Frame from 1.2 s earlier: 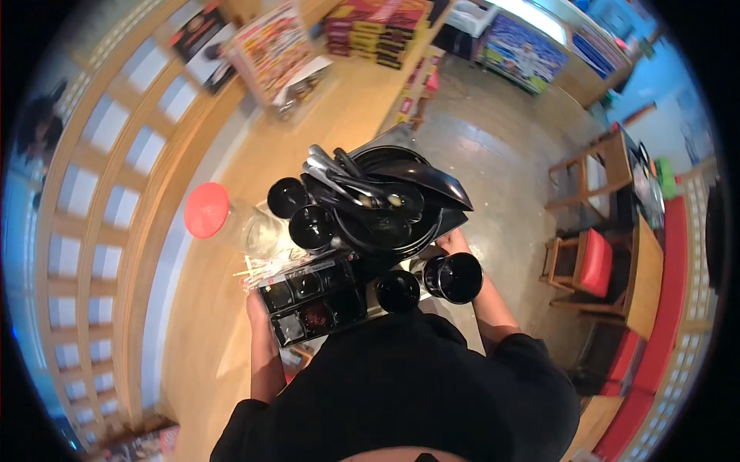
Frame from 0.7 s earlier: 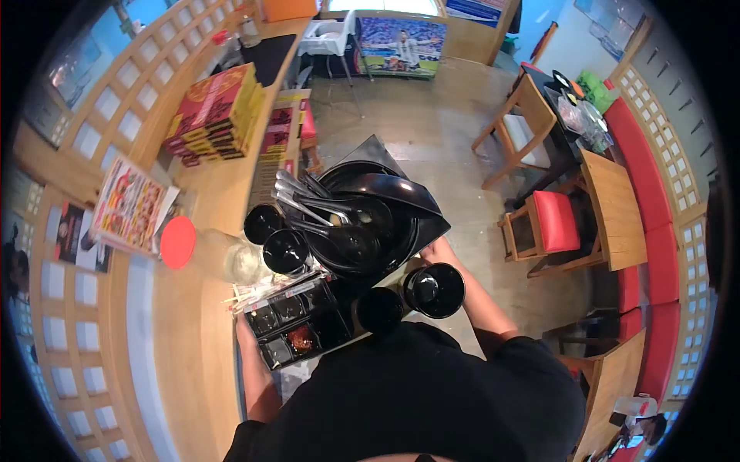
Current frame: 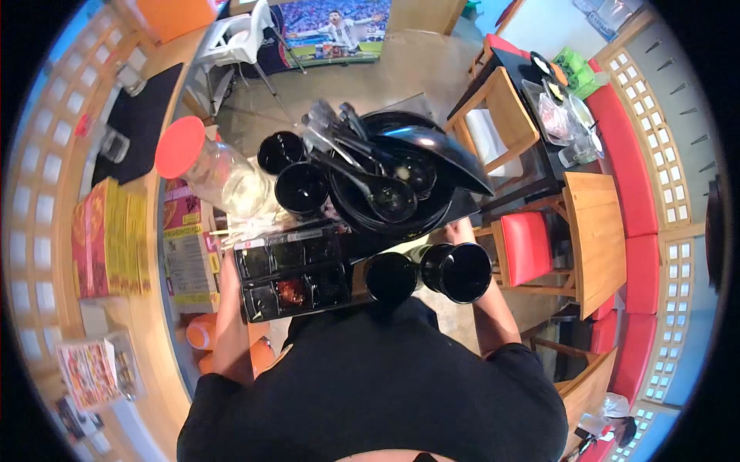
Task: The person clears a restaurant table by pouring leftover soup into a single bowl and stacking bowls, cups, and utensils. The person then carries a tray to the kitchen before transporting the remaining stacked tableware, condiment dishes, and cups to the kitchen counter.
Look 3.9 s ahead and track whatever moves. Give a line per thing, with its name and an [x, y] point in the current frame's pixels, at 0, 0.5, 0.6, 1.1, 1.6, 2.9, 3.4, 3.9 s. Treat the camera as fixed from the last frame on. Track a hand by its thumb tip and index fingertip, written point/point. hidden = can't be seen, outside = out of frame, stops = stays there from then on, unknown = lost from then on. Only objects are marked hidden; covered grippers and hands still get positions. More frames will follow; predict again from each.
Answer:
tray loaded with black tableware: [350, 240] [382, 79] [385, 62] outside outside outside stops
left hand: [230, 247]/[244, 249] [287, 66]/[294, 83] [293, 52]/[305, 65] outside outside outside outside outside
right hand: [445, 224]/[444, 206] [461, 87]/[461, 78] [462, 69]/[461, 62] [454, 3]/outside outside outside stops

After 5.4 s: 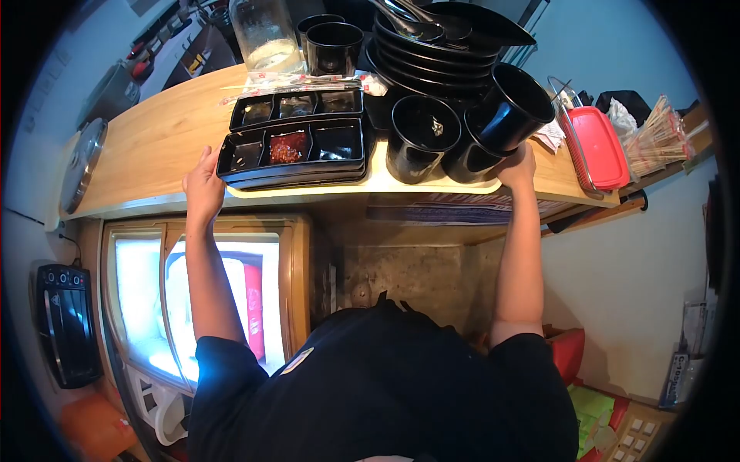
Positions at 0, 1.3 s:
tray loaded with black tableware: [372, 121] [361, 97]
left hand: [226, 156]/[230, 142] [300, 339]/[308, 342]
right hand: [493, 149]/[503, 145] [488, 133]/[489, 126]

